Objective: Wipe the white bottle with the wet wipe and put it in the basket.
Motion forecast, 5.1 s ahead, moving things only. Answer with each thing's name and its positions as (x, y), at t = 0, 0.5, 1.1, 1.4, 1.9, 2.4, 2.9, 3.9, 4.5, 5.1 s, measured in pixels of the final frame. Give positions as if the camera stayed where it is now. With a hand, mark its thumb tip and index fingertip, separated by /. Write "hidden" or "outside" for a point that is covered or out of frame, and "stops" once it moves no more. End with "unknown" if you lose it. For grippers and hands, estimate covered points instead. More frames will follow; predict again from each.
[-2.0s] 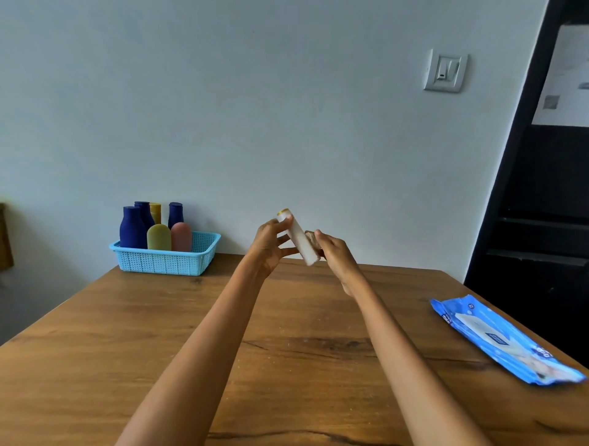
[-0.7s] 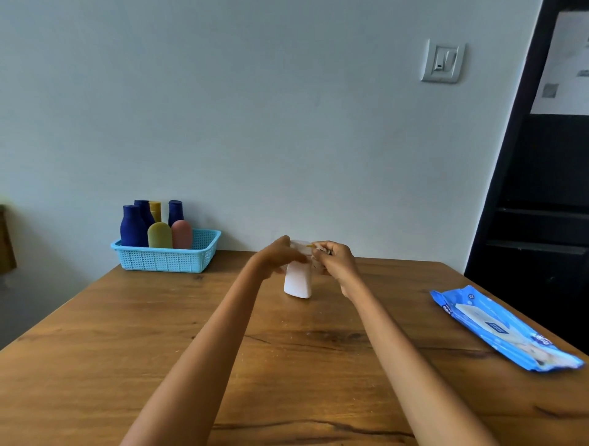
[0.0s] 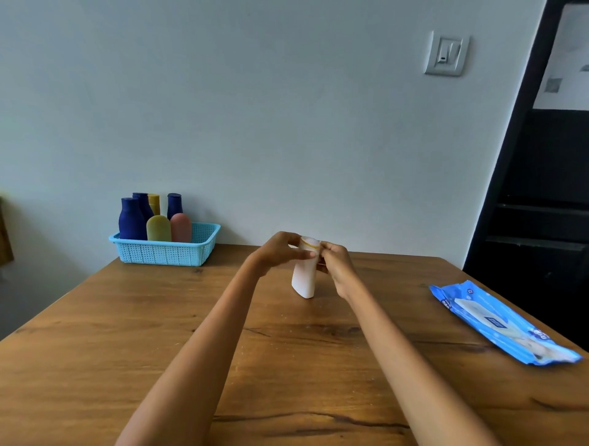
white bottle: (306, 269) (303, 253) (295, 225) (300, 219) (298, 218) (297, 216) (299, 227) (304, 225) (313, 223) (296, 223)
crumpled wet wipe: (321, 258) (314, 243) (307, 225) (301, 198) (305, 210) (308, 209) (317, 214) hidden (324, 221) (324, 246)
left hand: (316, 251)/(310, 246) (306, 231)/(307, 231) (280, 197)/(293, 199) (284, 191)/(297, 190) (281, 190)/(290, 192) (278, 189)/(287, 190) (289, 199)/(291, 203) (296, 198)/(297, 204) (307, 196)/(301, 195) (299, 201)/(280, 188)
right hand: (318, 249)/(306, 247) (313, 232)/(309, 237) (309, 220)/(305, 217) (304, 195)/(300, 184) (310, 210)/(305, 198) (316, 213)/(308, 200) (322, 208)/(313, 201) (306, 211)/(294, 200) (323, 212)/(315, 227) (331, 244)/(322, 245)

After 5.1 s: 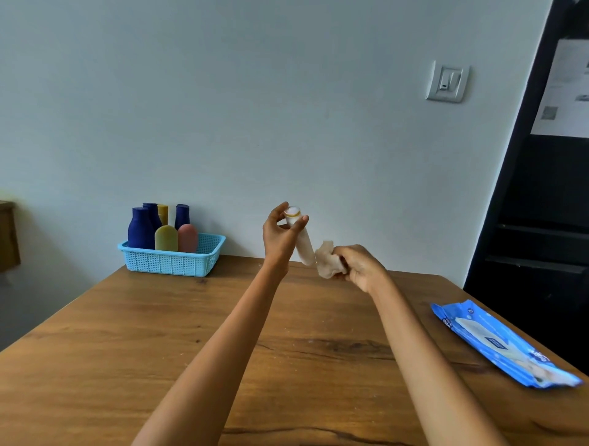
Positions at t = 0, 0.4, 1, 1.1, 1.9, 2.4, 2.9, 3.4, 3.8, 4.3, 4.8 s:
white bottle: (302, 238) (302, 238) (284, 235) (282, 236) (312, 242) (315, 245) (313, 242) (312, 249) (316, 252) (316, 252) (326, 282)
crumpled wet wipe: (328, 261) (310, 233) (294, 233) (291, 238) (322, 239) (326, 236) (326, 274) (341, 262) (336, 239) (333, 263) (343, 267)
left hand: (305, 217)/(287, 204) (306, 214)/(289, 214) (292, 215)/(281, 220) (288, 214)/(274, 221) (310, 214)/(305, 213) (307, 216)/(310, 210) (310, 221)/(305, 207) (328, 239)/(305, 205) (337, 249)/(315, 207) (322, 233)/(305, 211) (324, 269)/(326, 241)
right hand: (334, 259)/(326, 260) (307, 235)/(306, 221) (290, 248)/(285, 230) (295, 253)/(292, 244) (326, 236)/(316, 233) (330, 237)/(319, 231) (331, 267)/(318, 269) (346, 251)/(338, 253) (337, 238)/(329, 235) (337, 252)/(336, 259) (345, 259)/(336, 259)

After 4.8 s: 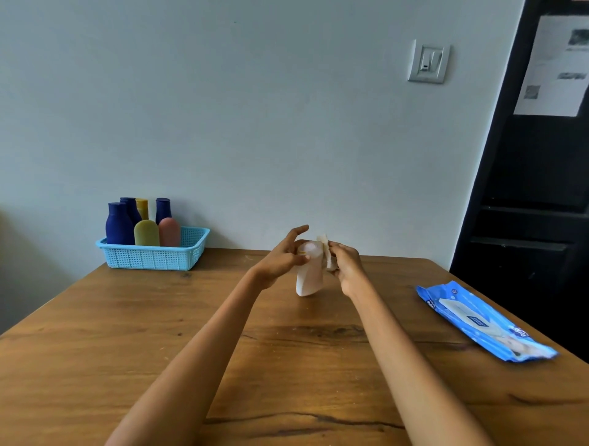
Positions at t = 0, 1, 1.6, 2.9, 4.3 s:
white bottle: (310, 269) (309, 269) (306, 265) (267, 267) (189, 223)
crumpled wet wipe: (327, 254) (324, 258) (318, 260) (305, 320) hidden
left hand: (307, 257)/(309, 229) (312, 258)/(305, 238) (308, 255)/(294, 233) (275, 248)/(257, 224) (179, 191)/(184, 193)
right hand: (329, 246)/(320, 247) (323, 247)/(316, 247) (314, 249)/(311, 247) (303, 303)/(299, 304) (184, 214)/(196, 209)

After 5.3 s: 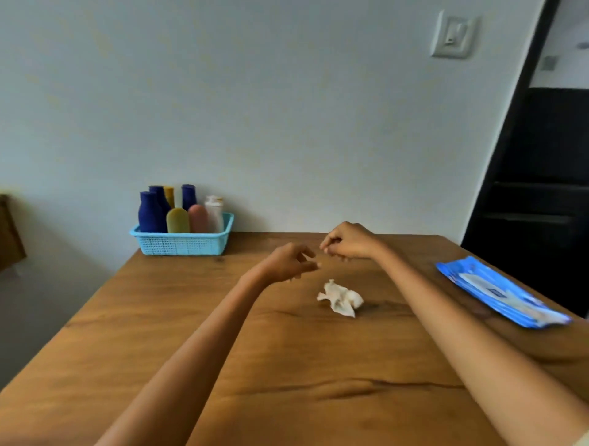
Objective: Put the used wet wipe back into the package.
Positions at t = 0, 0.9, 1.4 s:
crumpled wet wipe: (341, 298) (507, 311) outside
left hand: (319, 265)/(314, 255) (495, 309)/(502, 304) outside
right hand: (329, 249)/(321, 249) (508, 308)/(504, 296) outside

